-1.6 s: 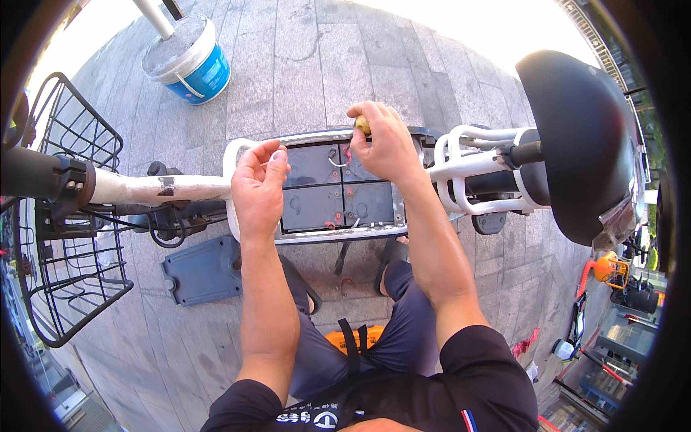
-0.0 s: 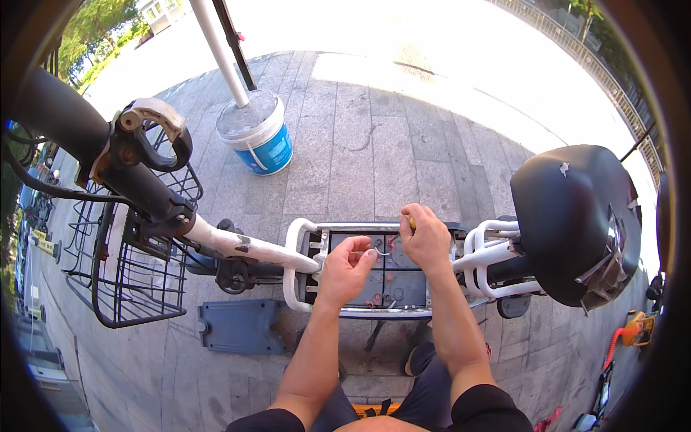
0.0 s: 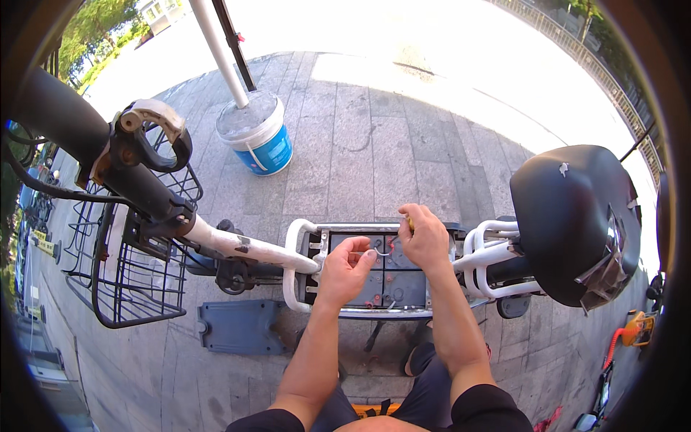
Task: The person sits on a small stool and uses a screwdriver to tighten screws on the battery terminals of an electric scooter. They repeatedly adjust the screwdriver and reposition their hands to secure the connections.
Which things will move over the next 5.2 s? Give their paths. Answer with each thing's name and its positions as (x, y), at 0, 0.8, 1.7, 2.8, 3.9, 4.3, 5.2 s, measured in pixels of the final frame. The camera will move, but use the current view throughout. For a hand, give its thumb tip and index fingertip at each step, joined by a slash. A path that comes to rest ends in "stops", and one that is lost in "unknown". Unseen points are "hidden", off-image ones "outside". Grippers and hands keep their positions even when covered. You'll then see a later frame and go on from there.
yellow and black screwdriver: (410, 225) (408, 223) (410, 222) (409, 223) (405, 225) (408, 223) (377, 242)
left hand: (374, 252)/(368, 242) (369, 251)/(363, 240) (363, 248)/(358, 238) (361, 249)/(356, 240) (356, 249)/(352, 239) (355, 248)/(350, 238) (375, 260)/(367, 230)
right hand: (406, 230)/(403, 212) (402, 228)/(405, 212) (402, 226)/(406, 206) (402, 229)/(406, 211) (399, 231)/(403, 215) (401, 225)/(405, 213) (367, 250)/(374, 230)

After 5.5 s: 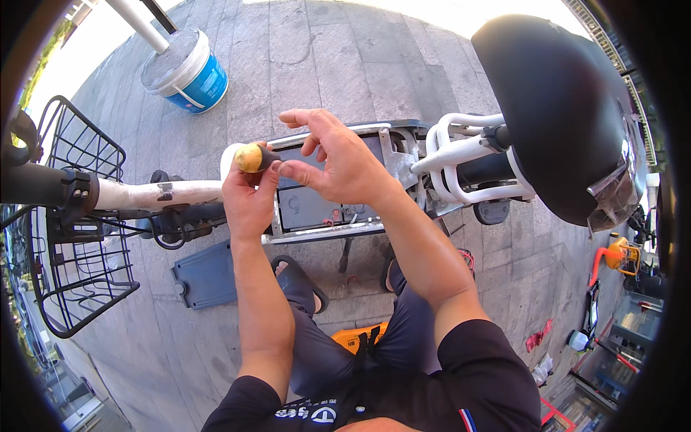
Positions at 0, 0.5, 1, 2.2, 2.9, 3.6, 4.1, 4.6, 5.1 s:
yellow and black screwdriver: (257, 159) (230, 159) (217, 172) (238, 165) (237, 166) (240, 167) (239, 166) (241, 167) (257, 167)
left hand: (277, 162)/(265, 143) (251, 163)/(238, 148) (237, 173)/(222, 155) (257, 167)/(246, 154) (258, 168)/(246, 153) (261, 169)/(250, 155) (261, 168)/(250, 156) (262, 169)/(250, 155) (277, 175)/(264, 155)
right hand: (287, 168)/(286, 121) (300, 158)/(296, 150) (277, 180)/(280, 177) (346, 169)/(350, 168) (344, 170)/(349, 168) (347, 169)/(352, 168) (347, 169)/(347, 167) (342, 170)/(349, 166) (339, 173)/(350, 170)

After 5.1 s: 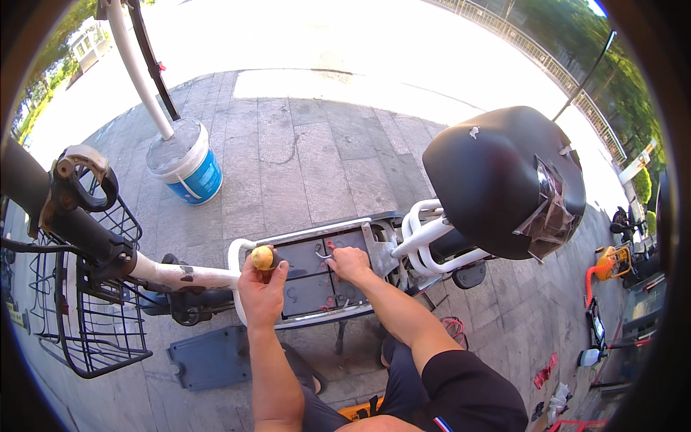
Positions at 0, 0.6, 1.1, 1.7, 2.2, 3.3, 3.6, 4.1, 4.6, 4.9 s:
yellow and black screwdriver: (266, 258) (328, 230) (339, 223) (336, 224) (314, 232) (323, 225) (323, 226) (319, 230) stops
left hand: (284, 265)/(271, 248) (305, 260)/(286, 237) (276, 257)/(268, 246) (274, 258)/(268, 248) (288, 256)/(283, 245) (321, 227)/(308, 217) (323, 236)/(312, 227) (335, 232)/(326, 219) (335, 239)/(326, 227) (326, 234)/(315, 225)
right hand: (330, 263)/(339, 260) (322, 238)/(328, 216) (332, 232)/(338, 211) (329, 232)/(335, 210) (309, 236)/(308, 223) (312, 229)/(312, 212) (314, 230)/(313, 210) (311, 233)/(309, 215) (304, 239)/(299, 215) (310, 239)/(304, 218)

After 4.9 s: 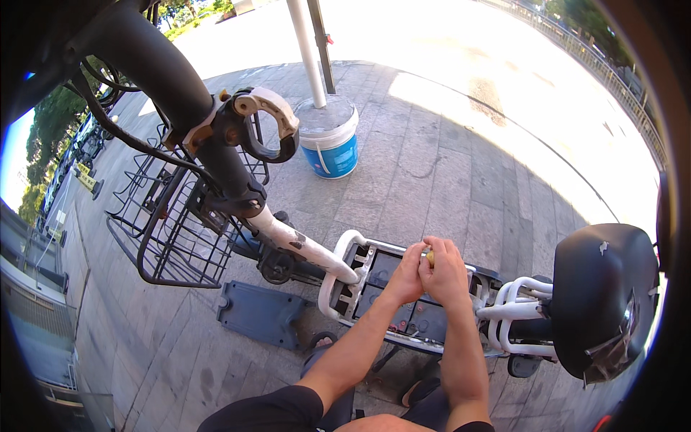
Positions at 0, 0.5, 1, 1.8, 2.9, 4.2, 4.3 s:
yellow and black screwdriver: (430, 258) (424, 260) (420, 263) (414, 262) (328, 247) (333, 256) (333, 255)
left hand: (436, 264)/(431, 251) (437, 272)/(432, 255) (427, 271)/(420, 256) (429, 266)/(414, 260) (334, 242)/(330, 237) (336, 249)/(330, 242) (336, 249)/(330, 241)
right hand: (422, 262)/(426, 241) (417, 264)/(419, 244) (420, 268)/(419, 250) (436, 255)/(440, 238) (381, 262)/(383, 259) (429, 292)/(427, 285) (433, 284)/(431, 278)

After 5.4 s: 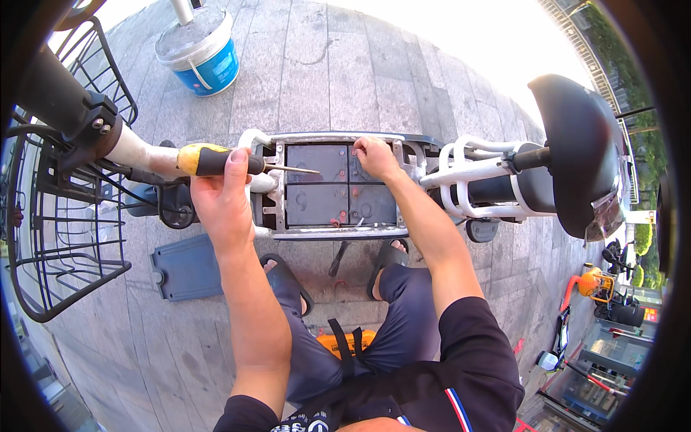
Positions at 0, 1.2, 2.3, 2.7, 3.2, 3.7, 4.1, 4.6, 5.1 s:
short white jumper wire: (355, 152) hidden hidden hidden (357, 167) (351, 214) (348, 213) (344, 221) (345, 219)
right hand: (357, 150)/(357, 148) (347, 156)/(353, 152) (351, 154)/(353, 154) (350, 154)/(355, 156) (352, 169)/(354, 166) (355, 217)/(360, 210) (352, 217)/(353, 209) (350, 220)/(343, 218) (346, 221)/(341, 217)

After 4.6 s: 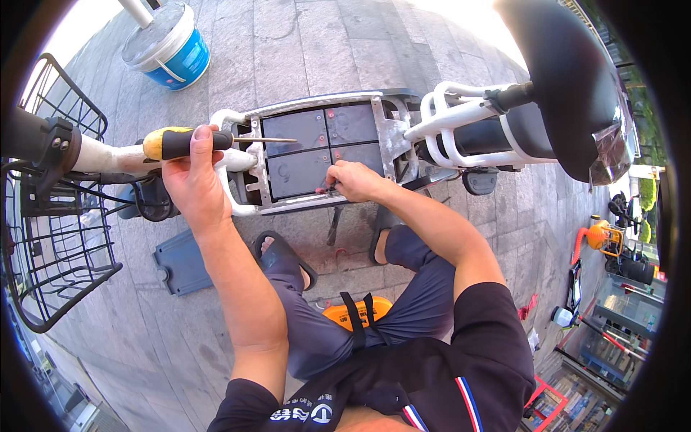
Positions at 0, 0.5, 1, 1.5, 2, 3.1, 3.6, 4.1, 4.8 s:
yellow and black screwdriver: (205, 141) (201, 145) (201, 144) (199, 145) (192, 151) (199, 145) (197, 146) (207, 157) (310, 233)
short white jumper wire: (333, 186) (333, 184) (342, 169) (349, 178) (358, 173) (359, 175) (353, 182) hidden hidden
left hand: (200, 130)/(195, 130) (197, 133)/(190, 132) (196, 132)/(190, 131) (194, 134)/(187, 133) (187, 138)/(180, 137) (194, 133)/(187, 133) (192, 134)/(183, 133) (196, 145)/(187, 142) (319, 241)/(305, 233)
right hand: (339, 184)/(332, 183) (335, 185)/(330, 182) (342, 173)/(339, 168) (351, 184)/(349, 176) (357, 181)/(361, 171) (357, 176)/(365, 168) (346, 195)/(349, 187) (345, 257)/(346, 255) (353, 273)/(357, 270)

